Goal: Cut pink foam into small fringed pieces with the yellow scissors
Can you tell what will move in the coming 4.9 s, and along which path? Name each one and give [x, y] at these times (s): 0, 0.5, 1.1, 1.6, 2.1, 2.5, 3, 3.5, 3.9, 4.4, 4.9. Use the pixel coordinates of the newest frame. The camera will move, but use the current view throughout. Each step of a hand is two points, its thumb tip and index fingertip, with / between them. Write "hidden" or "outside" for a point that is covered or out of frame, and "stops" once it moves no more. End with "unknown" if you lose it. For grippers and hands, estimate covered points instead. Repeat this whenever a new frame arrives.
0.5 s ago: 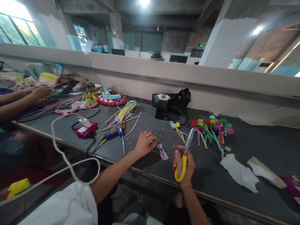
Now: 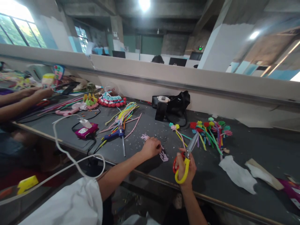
yellow-handled scissors: [187, 157] [182, 157] [166, 153] [165, 155] [165, 156] [165, 156] [166, 157] [167, 158] [166, 158] [166, 157] [167, 155]
small pink foam piece: hidden [159, 142] [156, 129] [154, 132] [156, 133] [156, 133] stops
left hand: [159, 148]/[161, 149] [160, 144]/[159, 144] [157, 131]/[157, 131] [155, 134]/[155, 134] [157, 134]/[156, 135] [156, 134]/[156, 135] [157, 135]/[157, 136] stops
right hand: [179, 153]/[180, 150] [175, 153]/[176, 149] [166, 151]/[166, 144] [166, 154]/[164, 148] [166, 156]/[165, 148] [168, 155]/[166, 149] [166, 155]/[167, 150] [166, 157]/[167, 151] [166, 156]/[167, 151] [164, 154]/[165, 150] [163, 151]/[163, 151]

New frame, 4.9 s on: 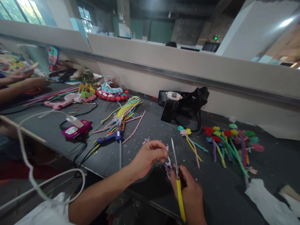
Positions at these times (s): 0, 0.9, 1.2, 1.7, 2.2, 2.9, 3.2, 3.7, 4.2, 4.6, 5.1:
yellow-handled scissors: [178, 177] [194, 168] [180, 169] [171, 172] [171, 172] [170, 172] [170, 172] [171, 173] [176, 172] [191, 172] [194, 172]
small pink foam piece: [167, 149] [172, 168] [167, 147] [165, 144] [165, 145] [164, 145] [164, 144] [164, 144] [164, 145] [173, 159] [174, 169]
left hand: [169, 153]/[167, 152] [172, 167]/[173, 168] [168, 152]/[167, 153] [166, 148]/[164, 150] [166, 148]/[164, 151] [166, 148]/[164, 150] [166, 148]/[164, 151] [167, 149]/[163, 151] [166, 149]/[163, 151] [170, 161]/[172, 163] [172, 171]/[174, 171]
right hand: [172, 171]/[172, 168] [179, 162]/[183, 155] [176, 165]/[180, 157] [170, 169]/[172, 160] [174, 171]/[173, 162] [173, 171]/[174, 161] [173, 172]/[174, 161] [173, 172]/[174, 162] [174, 169]/[176, 163] [177, 164]/[184, 155] [180, 165]/[184, 157]

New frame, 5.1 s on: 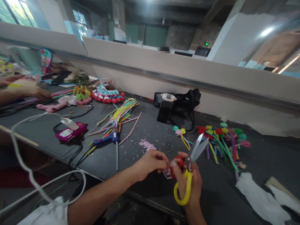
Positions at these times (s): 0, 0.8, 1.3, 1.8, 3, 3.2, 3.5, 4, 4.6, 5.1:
yellow-handled scissors: [188, 169] [165, 171] [165, 170] [165, 170] [165, 170] [165, 170] [165, 170] [175, 169] [185, 168] [182, 169]
small pink foam piece: [169, 166] [158, 143] [158, 143] [158, 143] [157, 143] [157, 142] [157, 142] [160, 145] [164, 149] [167, 153]
left hand: [168, 168]/[170, 169] [159, 146]/[156, 147] unknown
right hand: [175, 162]/[179, 155] [165, 168]/[167, 159] [168, 169]/[168, 160] [170, 172]/[168, 160] [169, 171]/[169, 160] [169, 171]/[169, 160] [170, 170]/[169, 159] [168, 164]/[171, 159] [173, 162]/[178, 155] [173, 163]/[177, 155]

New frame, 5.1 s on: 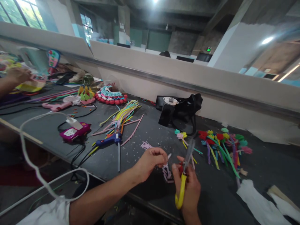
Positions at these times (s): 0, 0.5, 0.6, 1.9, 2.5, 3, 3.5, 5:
yellow-handled scissors: [184, 173] [166, 172] [166, 173] [167, 176] [181, 172] hidden hidden [170, 173]
small pink foam piece: [169, 156] [160, 145] [161, 145] [162, 145] [159, 145] hidden hidden hidden
left hand: [166, 162]/[167, 161] [161, 149]/[160, 150] [162, 149]/[160, 150] [163, 151]/[161, 152] [157, 148]/[157, 150] [161, 155]/[164, 155] [165, 160]/[164, 161] [165, 148]/[164, 149]
right hand: [174, 166]/[178, 159] [166, 170]/[168, 162] [166, 171]/[168, 163] [165, 173]/[166, 165] [172, 166]/[174, 163] unknown

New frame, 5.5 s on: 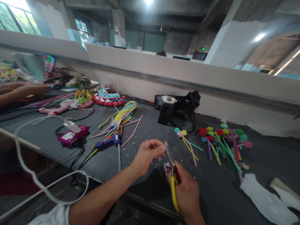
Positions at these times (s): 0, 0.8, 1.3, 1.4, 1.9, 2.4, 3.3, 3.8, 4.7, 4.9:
yellow-handled scissors: [173, 173] [172, 173] [172, 174] [173, 174] [172, 175] [180, 172] [189, 172] [191, 172] [170, 177] [170, 177]
small pink foam piece: [165, 145] [165, 145] [164, 144] [165, 143] [164, 144] [166, 147] [173, 168] [175, 168] [163, 145] [162, 146]
left hand: [167, 147]/[166, 149] [167, 147]/[165, 150] [166, 146]/[165, 149] [166, 146]/[165, 148] [166, 146]/[165, 149] [167, 151]/[166, 154] [172, 170]/[172, 171] [172, 171]/[173, 172] [164, 149]/[162, 150] [164, 149]/[162, 150]
right hand: [172, 171]/[172, 162] [171, 171]/[171, 162] [171, 169]/[172, 163] [171, 170]/[172, 163] [171, 170]/[171, 164] [173, 168]/[175, 162] [177, 167]/[181, 159] [180, 165]/[182, 159] [167, 173]/[170, 165] [167, 173]/[169, 165]

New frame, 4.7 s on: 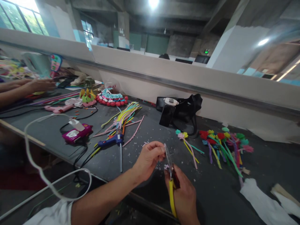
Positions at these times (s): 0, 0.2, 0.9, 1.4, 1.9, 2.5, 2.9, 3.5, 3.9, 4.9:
yellow-handled scissors: [171, 178] [171, 178] [172, 178] [171, 178] [171, 179] [189, 176] [189, 174] [172, 178] stops
small pink foam piece: [165, 146] [164, 146] [164, 146] [164, 147] [164, 147] [173, 171] [170, 162] [165, 147] stops
left hand: [166, 150]/[164, 150] [165, 150]/[164, 151] [164, 150]/[163, 151] [165, 151]/[164, 150] [165, 151]/[164, 151] [173, 176]/[172, 175] [173, 176]/[175, 178] [165, 151]/[164, 150] stops
right hand: [168, 173]/[171, 166] [167, 174]/[170, 166] [167, 173]/[169, 168] [167, 173]/[168, 167] [166, 174]/[167, 171] [178, 169]/[181, 163] [178, 168]/[182, 162] [166, 174]/[170, 167] stops

